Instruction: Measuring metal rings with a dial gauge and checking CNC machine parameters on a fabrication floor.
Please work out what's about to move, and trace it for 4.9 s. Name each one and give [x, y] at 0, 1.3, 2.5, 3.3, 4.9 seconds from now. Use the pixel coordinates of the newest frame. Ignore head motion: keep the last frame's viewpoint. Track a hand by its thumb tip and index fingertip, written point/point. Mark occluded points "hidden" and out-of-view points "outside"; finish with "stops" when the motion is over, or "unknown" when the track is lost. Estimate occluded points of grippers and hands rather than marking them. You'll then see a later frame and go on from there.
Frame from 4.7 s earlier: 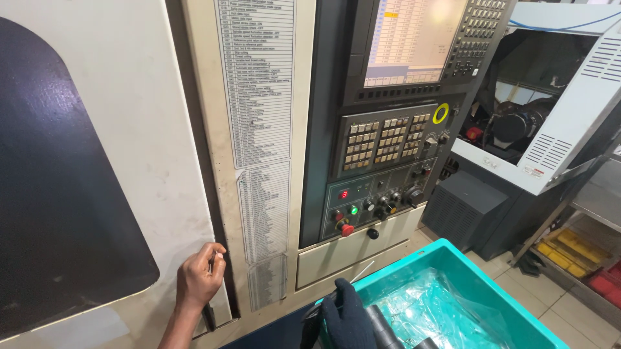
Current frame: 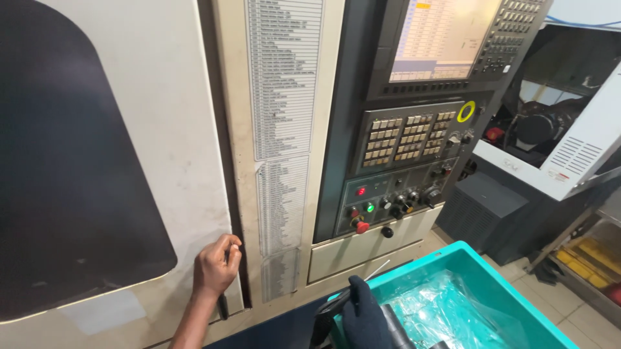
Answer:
white sliding machine door with window: [105, 165] [131, 169] [167, 225] [195, 279] [113, 142]
left hand: [236, 245]/[236, 243] [234, 247]/[235, 244] [232, 247]/[234, 245] [223, 257]/[228, 255] [232, 252]/[233, 250]
right hand: [347, 345]/[354, 319] [343, 303]/[354, 279] [349, 304]/[357, 280] [356, 306]/[361, 277] unknown

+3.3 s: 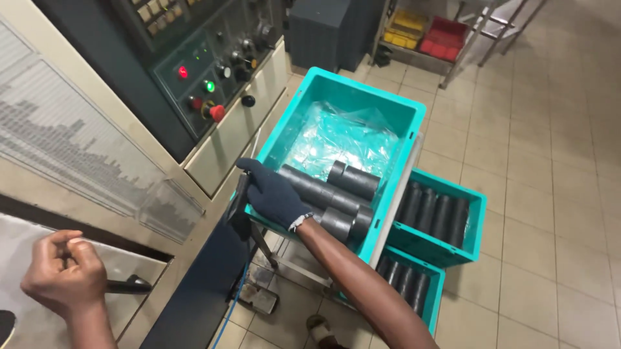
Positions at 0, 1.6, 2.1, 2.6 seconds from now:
white sliding machine door with window: [58, 301] outside outside outside

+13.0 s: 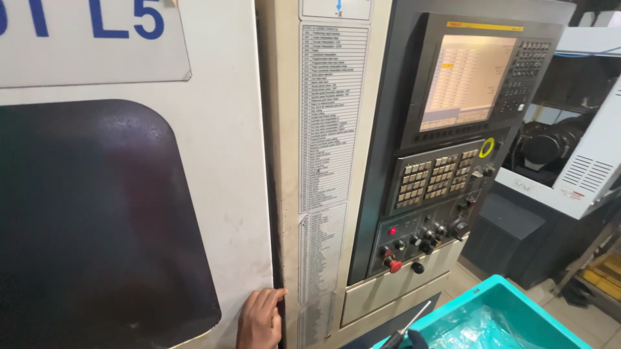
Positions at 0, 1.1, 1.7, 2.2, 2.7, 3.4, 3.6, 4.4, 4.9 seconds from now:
white sliding machine door with window: [131, 194] outside outside outside outside stops
black air blow gun: hidden hidden hidden [96, 327] [78, 301] [93, 307] [102, 306] [155, 315] [129, 340]
shiny metal ring: hidden hidden hidden [37, 287] [37, 287] [70, 276] [70, 276] [124, 287] [100, 322]
left hand: [273, 310]/[282, 293] outside outside outside outside [75, 294]/[79, 290] [74, 292]/[73, 293] [115, 287]/[121, 288] [82, 315]/[93, 316]

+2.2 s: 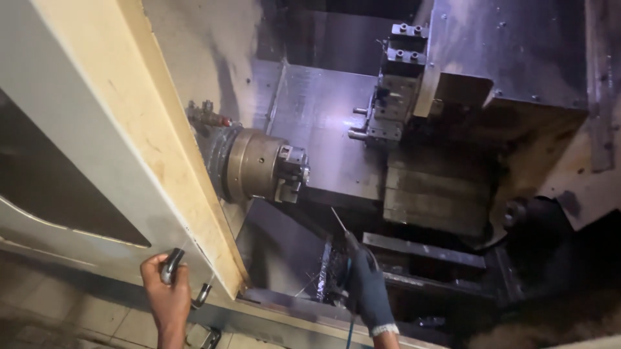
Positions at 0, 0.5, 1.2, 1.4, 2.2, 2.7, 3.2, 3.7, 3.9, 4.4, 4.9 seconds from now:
white sliding machine door with window: [82, 179] [164, 171] stops
black air blow gun: [353, 242] [338, 207] [340, 214] [345, 217] [385, 251] [362, 262] [351, 252] [341, 258] [335, 256] [324, 256] [342, 216]
shiny metal ring: [305, 175] [305, 175] [310, 167] [310, 168] [348, 200] [323, 218] [289, 222] [286, 233] [285, 236] [283, 239] [279, 247]
left hand: [183, 265]/[166, 258] [246, 236]/[241, 225] [309, 184]/[310, 181] [308, 182]/[306, 181] [339, 195]/[343, 198] [310, 203]/[317, 210] [280, 198]/[294, 210] [275, 209]/[290, 218] [272, 213]/[289, 222] [270, 218]/[287, 224] [265, 225]/[274, 233]
right hand: [357, 259]/[353, 243] [335, 204]/[329, 208] [338, 213]/[332, 214] [345, 216]/[342, 217] [378, 263]/[380, 245] [375, 268]/[369, 256] [350, 258]/[352, 257] [334, 269]/[335, 254] [330, 264]/[333, 252] [323, 261]/[325, 246] [337, 218]/[338, 220]

